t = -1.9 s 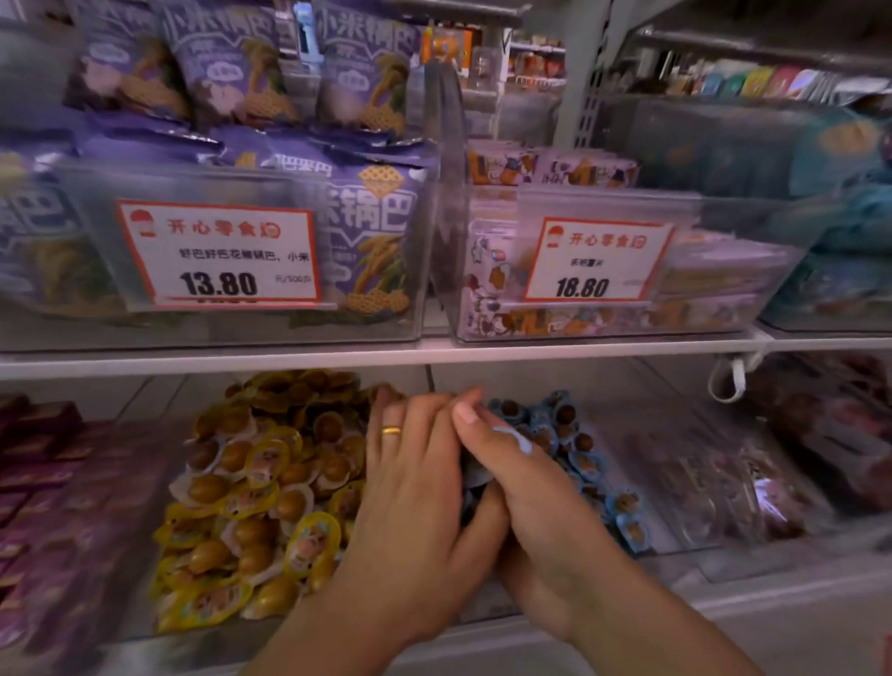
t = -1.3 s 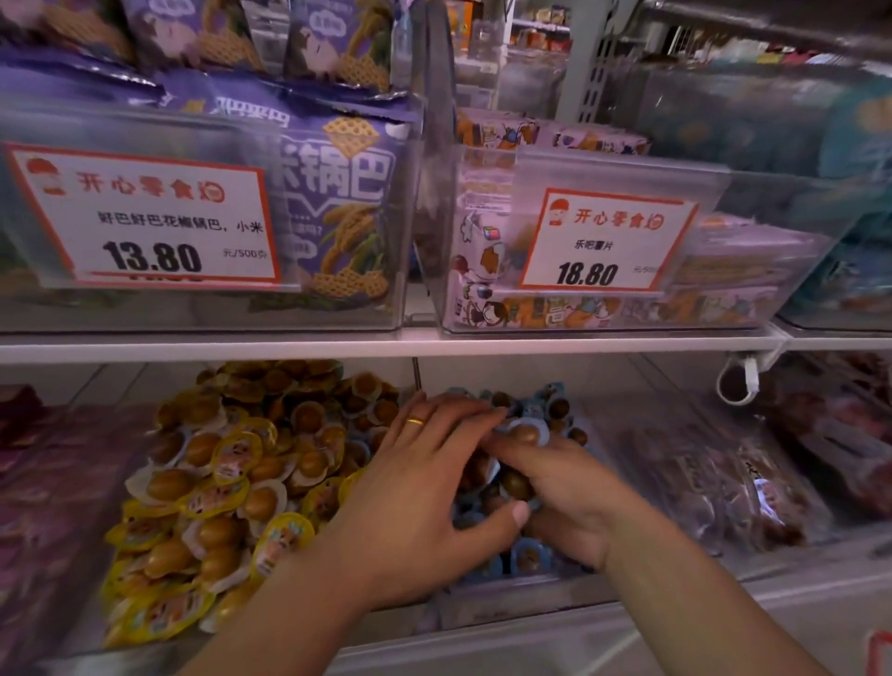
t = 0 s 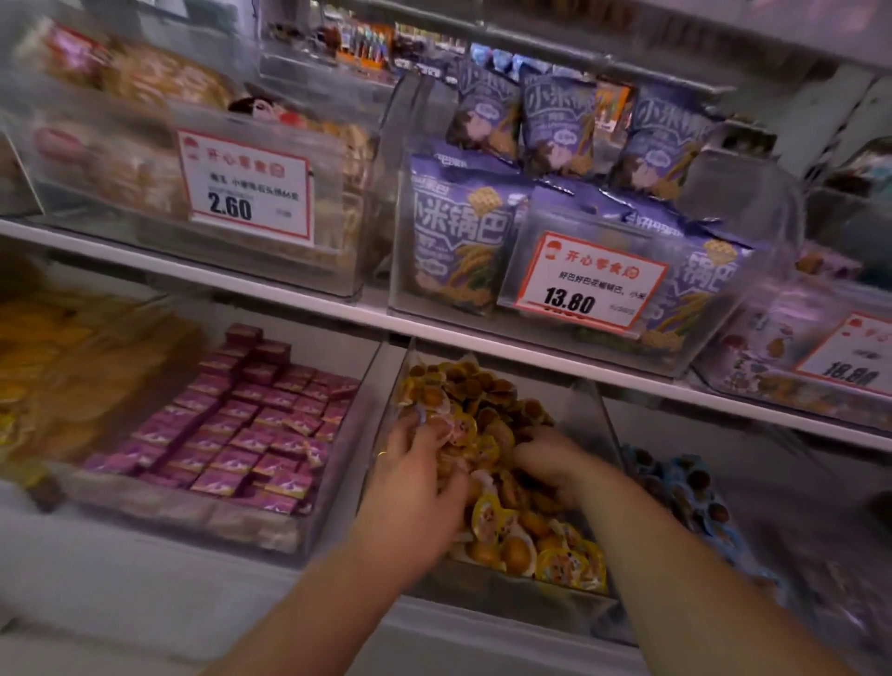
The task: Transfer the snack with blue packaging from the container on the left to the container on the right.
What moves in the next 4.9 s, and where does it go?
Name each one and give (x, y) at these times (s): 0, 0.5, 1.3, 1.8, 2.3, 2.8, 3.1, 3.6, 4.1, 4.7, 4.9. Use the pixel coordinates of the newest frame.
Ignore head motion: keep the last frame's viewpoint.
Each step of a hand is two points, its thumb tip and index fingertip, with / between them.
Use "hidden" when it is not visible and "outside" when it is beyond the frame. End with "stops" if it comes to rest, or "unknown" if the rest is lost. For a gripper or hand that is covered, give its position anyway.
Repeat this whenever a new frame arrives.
blue egg-shaped snack cup: hidden hidden (442, 493) (434, 490) (367, 458) (401, 447) (507, 462) (687, 485) hidden hidden hidden
blue egg-shaped snack cup: hidden hidden hidden hidden (418, 460) (447, 437) (536, 472) (694, 490) hidden hidden hidden
left hand: (466, 465)/(454, 422) (507, 479)/(484, 421) (441, 458)/(455, 458) (430, 455)/(443, 448) (363, 430)/(382, 420) (390, 427)/(405, 408) (511, 467)/(534, 439) (602, 467)/(598, 429) (539, 427)/(524, 403) (476, 495)/(488, 456) (492, 480)/(478, 463)
right hand: (482, 453)/(492, 451) (510, 395)/(497, 395) (437, 429)/(412, 427) (440, 458)/(440, 444) (407, 484)/(421, 446) (459, 416)/(457, 423) (522, 451)/(487, 448) (675, 447)/(667, 441) (600, 450)/(600, 428) (598, 451)/(599, 428) (612, 455)/(619, 412)

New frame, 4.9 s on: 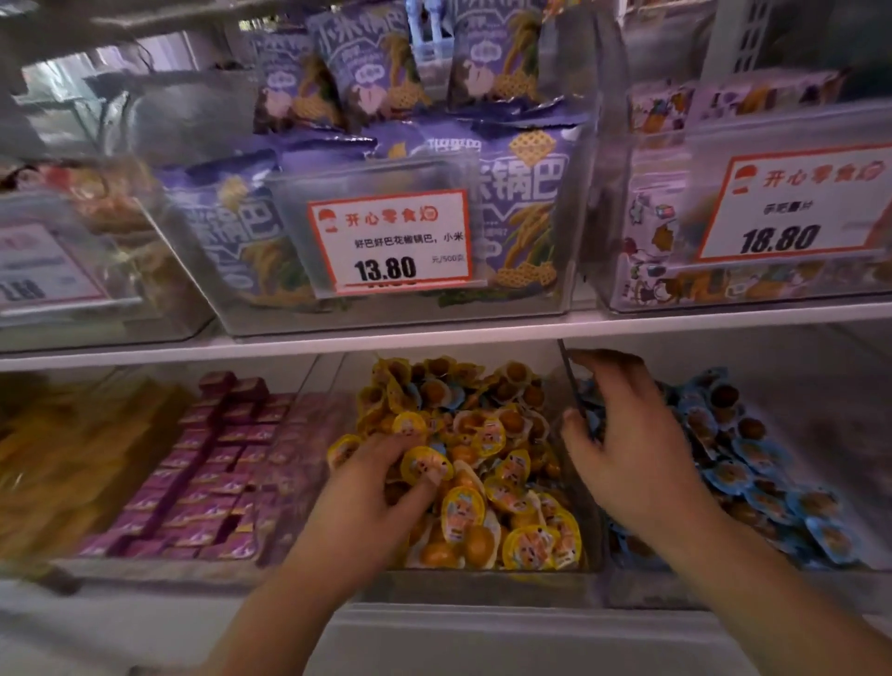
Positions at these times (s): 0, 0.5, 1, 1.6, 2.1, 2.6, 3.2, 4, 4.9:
blue egg-shaped snack cup: (434, 454) (430, 462) (390, 423) (368, 422) (374, 433) (375, 431) (372, 424) (394, 424) (388, 438)
handful of blue snack cups: hidden hidden hidden hidden hidden hidden (451, 417) (485, 410) (475, 442)
left hand: (439, 471)/(430, 454) (432, 468)/(445, 441) (400, 411)/(412, 396) (390, 412)/(390, 401) (368, 412)/(381, 409) (369, 409)/(385, 401) (382, 416)/(387, 388) (409, 406)/(419, 400) (391, 415)/(409, 399)
right hand: (567, 409)/(566, 358) (472, 483)/(457, 449) (481, 409)/(470, 394) (465, 417)/(454, 401) (369, 414)/(396, 397) (404, 406)/(425, 383) (428, 436)/(419, 414) (489, 399)/(474, 388) (459, 447)/(455, 425)

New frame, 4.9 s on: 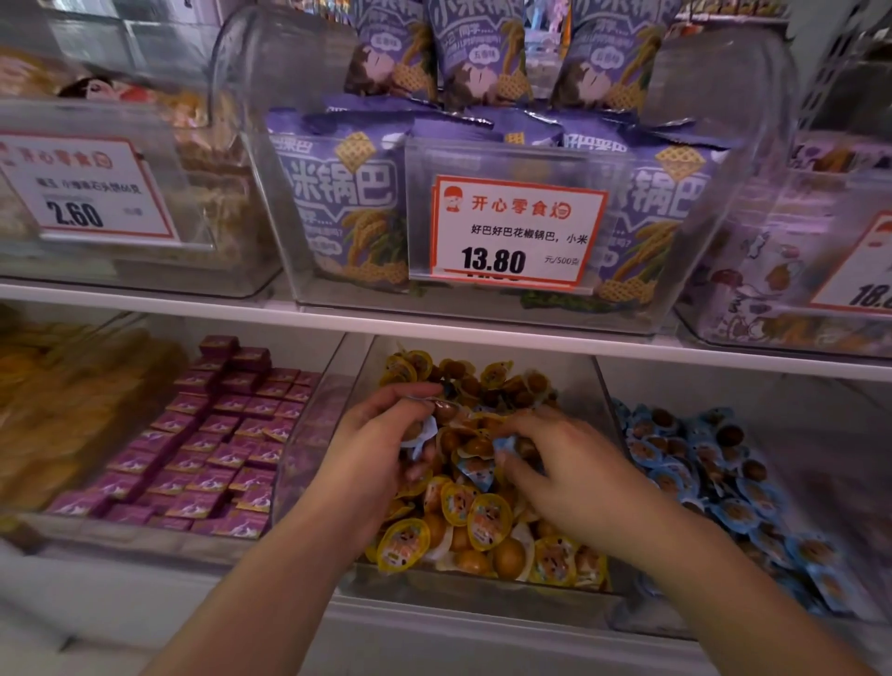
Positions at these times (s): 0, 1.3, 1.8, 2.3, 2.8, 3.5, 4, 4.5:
blue egg-shaped snack cup: (418, 432) (600, 438) hidden hidden hidden hidden hidden hidden
handful of blue snack cups: (507, 449) (604, 429) (805, 469) hidden hidden hidden hidden hidden
left hand: (425, 410)/(444, 396) (616, 474)/(609, 368) (647, 471)/(652, 436) (539, 527)/(527, 468) (542, 392)/(513, 377) (542, 404)/(535, 405) (544, 417)/(555, 410) (535, 463)/(567, 438)
right hand: (492, 452)/(486, 429) (581, 405)/(542, 395) (761, 469)/(752, 441) (592, 443)/(597, 393) (596, 454)/(573, 407) (600, 459)/(573, 423) (591, 456)/(569, 428) (584, 451)/(575, 423)

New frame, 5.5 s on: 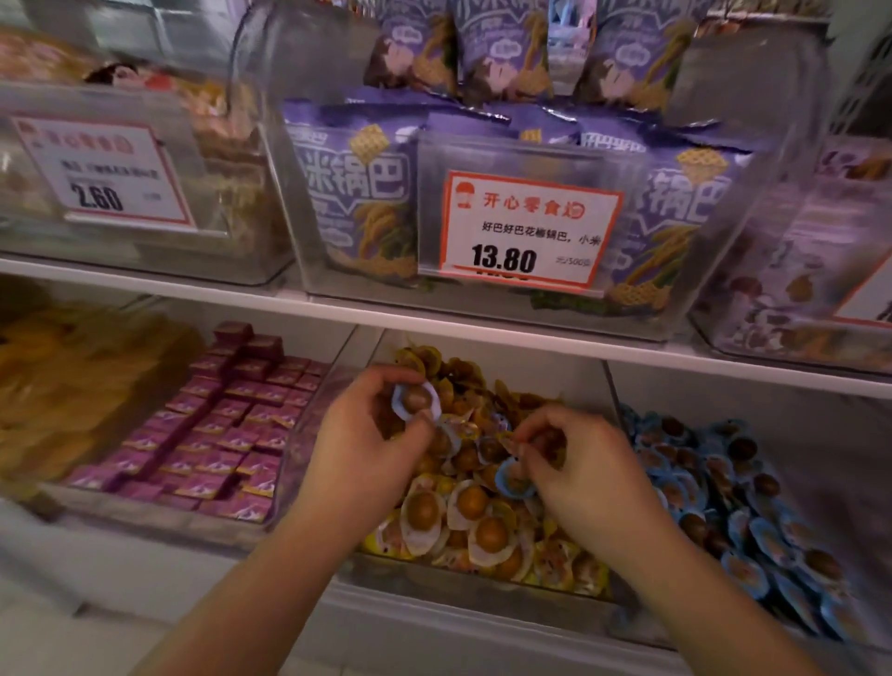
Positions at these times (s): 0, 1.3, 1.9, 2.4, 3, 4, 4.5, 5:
blue egg-shaped snack cup: (415, 401) (383, 383) (416, 380) (686, 482) hidden hidden hidden hidden
handful of blue snack cups: (514, 478) (445, 435) (510, 437) (705, 509) hidden hidden hidden hidden
blue egg-shaped snack cup: hidden hidden hidden hidden hidden (529, 419) (653, 422) (649, 425)
left hand: (429, 409)/(426, 386) (406, 377)/(412, 381) (431, 361)/(443, 371) (672, 450)/(687, 395) (555, 458)/(560, 441) (517, 397)/(524, 391) (555, 419)/(514, 419) (531, 409)/(494, 403)
right hand: (517, 449)/(511, 444) (440, 423)/(421, 404) (493, 383)/(474, 407) (662, 437)/(645, 440) (629, 424)/(623, 388) (582, 450)/(583, 397) (650, 412)/(637, 407) (648, 411)/(628, 414)

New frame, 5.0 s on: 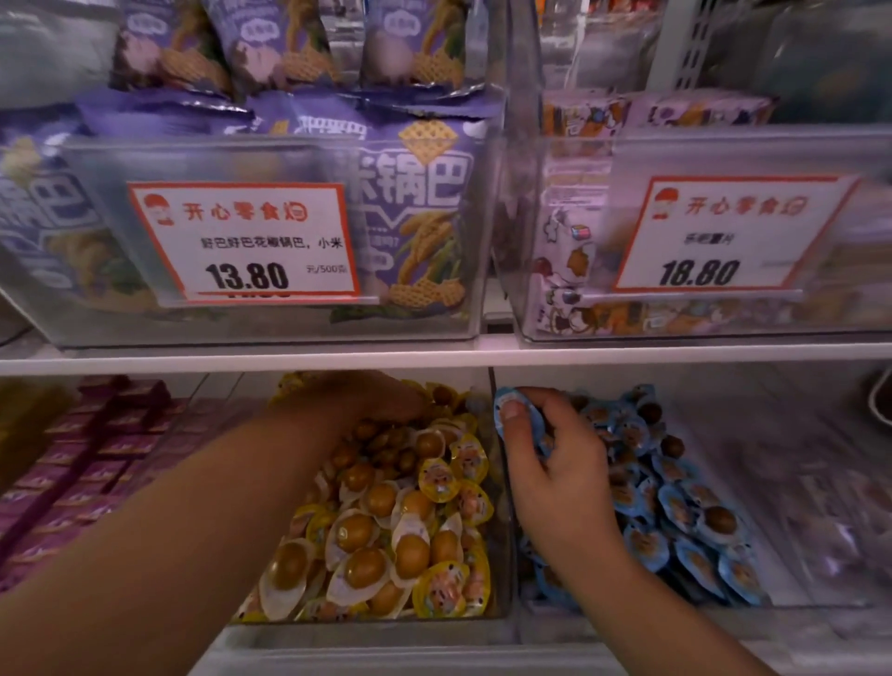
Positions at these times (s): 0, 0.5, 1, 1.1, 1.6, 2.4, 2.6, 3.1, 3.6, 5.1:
blue egg-shaped snack cup: (519, 417) (515, 414) (515, 414) (515, 415) (444, 410) (407, 420) (418, 413) (441, 454) hidden hidden
blue egg-shaped snack cup: hidden hidden (415, 430) (395, 452) hidden hidden hidden hidden hidden hidden
left hand: (435, 411)/(403, 411) (462, 402)/(454, 428) (434, 408)/(428, 419) (413, 439)/(422, 431) (340, 525)/(359, 483) (345, 458)/(343, 428) (368, 473)/(362, 431) (453, 473)/(449, 415) (433, 570)/(436, 490) (407, 439)/(398, 419)
right hand: (513, 403)/(499, 409) (505, 397)/(494, 411) (511, 401)/(498, 406) (510, 400)/(498, 405) (429, 401)/(417, 394) (385, 422)/(363, 400) (405, 402)/(389, 386) (419, 410)/(402, 417) (554, 463)/(549, 468) (498, 421)/(475, 415)

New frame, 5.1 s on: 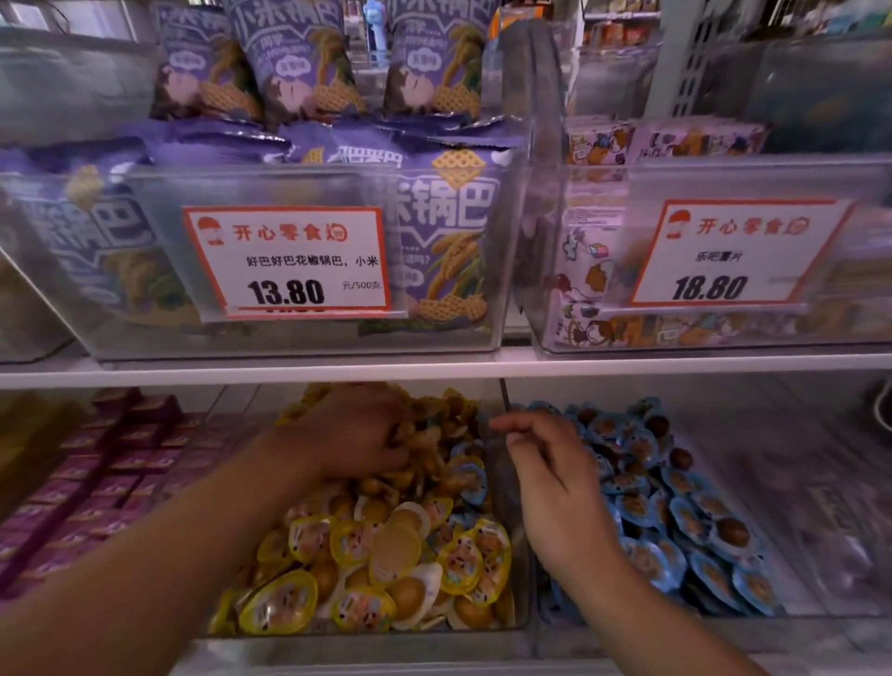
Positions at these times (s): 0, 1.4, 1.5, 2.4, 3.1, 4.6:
handful of blue snack cups: (468, 478) (455, 454) (427, 461) (366, 478) (484, 429) hidden
left hand: (420, 453)/(409, 433) (470, 476)/(488, 448) (451, 459)/(463, 434) (398, 500)/(401, 415) (388, 470)/(402, 433) (450, 557)/(470, 487)
right hand: (513, 433)/(490, 427) (511, 437)/(491, 428) (511, 433)/(490, 428) (381, 467)/(361, 455) (503, 410)/(498, 407) (530, 463)/(495, 436)

